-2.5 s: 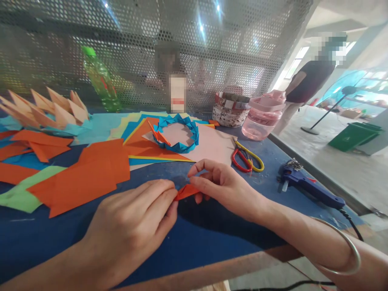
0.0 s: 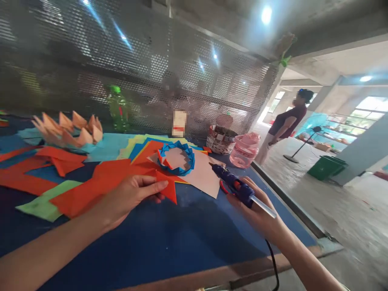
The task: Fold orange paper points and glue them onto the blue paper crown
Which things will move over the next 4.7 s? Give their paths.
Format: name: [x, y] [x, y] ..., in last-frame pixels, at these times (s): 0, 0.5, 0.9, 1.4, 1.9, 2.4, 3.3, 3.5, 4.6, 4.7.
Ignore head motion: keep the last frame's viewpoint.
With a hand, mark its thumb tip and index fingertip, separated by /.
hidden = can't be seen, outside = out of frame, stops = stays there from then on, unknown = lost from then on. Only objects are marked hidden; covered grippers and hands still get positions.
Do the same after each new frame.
folded orange paper point: [167, 187] [152, 176] [154, 178] [154, 177] [153, 176] [151, 174] [146, 168] [146, 168] [153, 173] [154, 173]
blue hot glue gun: [236, 185] [187, 196] [183, 200] [185, 201] [186, 202] [188, 202] [188, 202] [192, 201] [272, 189] [271, 191]
left hand: [171, 185]/[170, 194] [157, 172]/[154, 180] [159, 174]/[158, 183] [159, 174]/[159, 183] [157, 174]/[157, 181] [156, 171]/[156, 177] [149, 164]/[150, 169] [150, 163]/[150, 169] [156, 170]/[156, 173] [156, 171]/[156, 173]
right hand: [230, 197]/[229, 192] [185, 207]/[190, 206] [184, 210]/[189, 211] [184, 211]/[192, 212] [185, 211]/[193, 212] [185, 212]/[195, 214] [187, 214]/[194, 213] [194, 213]/[193, 203] [269, 194]/[274, 187] [268, 195]/[273, 189]

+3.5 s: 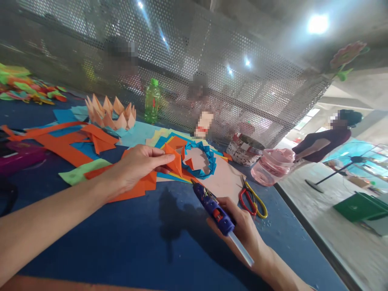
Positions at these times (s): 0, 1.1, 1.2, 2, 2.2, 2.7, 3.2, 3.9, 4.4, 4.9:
folded orange paper point: [174, 162] [180, 169] [181, 168] [181, 174] [182, 176] [183, 186] [218, 159] [227, 156] [210, 177] [201, 206]
blue hot glue gun: [214, 209] [304, 218] [303, 220] [299, 228] stops
blue paper crown: [199, 160] [199, 160] [199, 160] [199, 160] [199, 160] [199, 160] [199, 159] [198, 160] [188, 186] [183, 195]
left hand: [179, 158]/[177, 163] [183, 166]/[182, 169] [183, 167]/[182, 169] [187, 173]/[184, 179] [189, 176]/[181, 183] [192, 185]/[183, 192] [187, 170]/[188, 160] [197, 176]/[198, 168] [176, 211]/[177, 217] [156, 250]/[180, 240]
right hand: [213, 222]/[213, 211] [299, 223]/[307, 218] [299, 225]/[305, 219] [238, 200]/[229, 197] [198, 182]/[193, 182] [191, 184]/[191, 189] [222, 163]/[219, 167] [232, 161]/[230, 162] [216, 185]/[219, 186] [207, 213]/[208, 214]

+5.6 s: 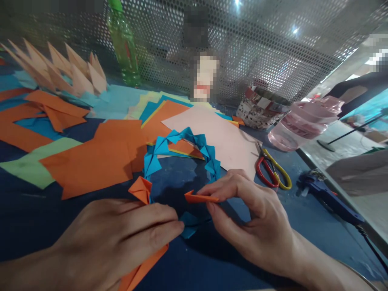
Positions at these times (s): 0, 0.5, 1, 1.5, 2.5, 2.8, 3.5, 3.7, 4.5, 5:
folded orange paper point: [201, 198] [205, 206] [200, 211] [196, 213] [193, 215] [193, 215] [194, 215] [195, 212] [193, 213] [190, 214]
blue paper crown: [182, 182] [185, 184] [186, 182] [185, 181] [185, 179] [186, 180] [187, 180] [187, 182] [190, 189] [191, 188]
left hand: [145, 248]/[182, 231] [153, 247]/[181, 229] [139, 250]/[177, 227] [167, 226]/[179, 207] [184, 217]/[188, 207] [182, 220]/[187, 217] [182, 223]/[183, 228] [186, 220]/[182, 226] [185, 226]/[182, 231] [187, 225]/[184, 233]
right hand: [214, 205]/[211, 207] [217, 209]/[215, 214] [213, 216]/[214, 222] [215, 218]/[213, 222] [211, 220]/[210, 226] [211, 221]/[210, 228] [193, 230]/[196, 228] [195, 227]/[198, 231] [189, 231]/[196, 228] [186, 227]/[194, 231]

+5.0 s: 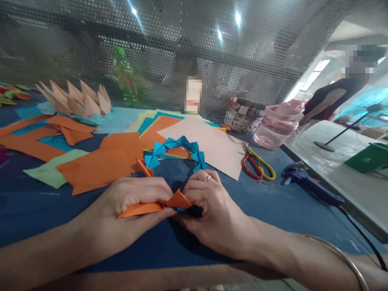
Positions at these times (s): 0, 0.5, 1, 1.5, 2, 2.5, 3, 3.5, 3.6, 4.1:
folded orange paper point: [178, 200] [179, 196] [177, 194] [179, 197] [175, 196] [171, 200] [166, 197] [166, 179] [168, 163] [176, 148]
blue paper crown: [176, 174] [176, 174] [176, 175] [175, 174] [176, 177] [175, 175] [176, 174] [184, 156] [189, 147] [197, 148]
left hand: [174, 205]/[173, 215] [172, 203]/[164, 216] [172, 203]/[166, 212] [172, 206]/[159, 221] [172, 204]/[174, 209] [163, 210]/[174, 210] [160, 206]/[173, 206] [166, 182]/[173, 189] [167, 167]/[175, 172] [171, 152]/[178, 142]
right hand: [177, 214]/[183, 215] [175, 214]/[181, 213] [172, 219]/[182, 210] [177, 205]/[180, 214] [175, 244]/[176, 182] [219, 170]/[194, 169] [211, 168]/[198, 173] [216, 156]/[203, 157] [218, 152]/[206, 151] [226, 155]/[209, 144]

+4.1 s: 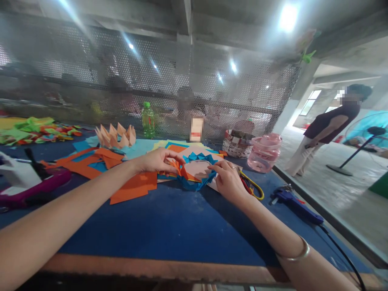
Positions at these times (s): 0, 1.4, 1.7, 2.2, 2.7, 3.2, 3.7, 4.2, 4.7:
blue paper crown: [198, 171] [195, 168] [193, 168] [184, 175] [184, 173] [182, 172] [183, 173] [186, 173] [184, 170]
left hand: [179, 174]/[184, 166] [162, 152]/[164, 145] [174, 149]/[173, 160] [178, 149]/[181, 161] [171, 152]/[164, 143] [173, 151]/[168, 147] [176, 162]/[173, 151] unknown
right hand: [221, 177]/[207, 168] [220, 167]/[217, 159] [217, 167]/[212, 160] [207, 171]/[204, 167] [208, 171]/[204, 167] [193, 191]/[191, 185] [194, 197]/[191, 179] [196, 196]/[191, 186] [199, 181]/[195, 177]

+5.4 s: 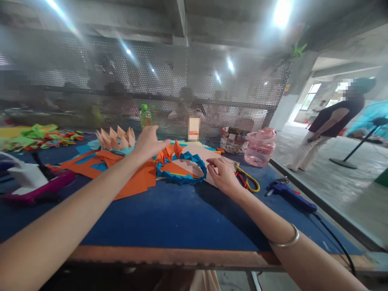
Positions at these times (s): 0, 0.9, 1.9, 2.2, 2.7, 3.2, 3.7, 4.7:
blue paper crown: [181, 167] [182, 170] [178, 169] [182, 169] [182, 170] [184, 169] [183, 167] [188, 162]
left hand: [169, 140]/[157, 128] [168, 168]/[169, 169] [166, 152]/[163, 147] [182, 182]/[190, 174] [181, 185]/[186, 185] [186, 185]/[186, 182] [183, 180]/[183, 183] [184, 175]/[189, 175]
right hand: [209, 166]/[205, 162] [198, 162]/[198, 163] [192, 185]/[191, 175] [198, 183]/[191, 178] [198, 182]/[194, 183] [197, 181]/[190, 182] [200, 183]/[190, 182] [199, 174]/[193, 176]

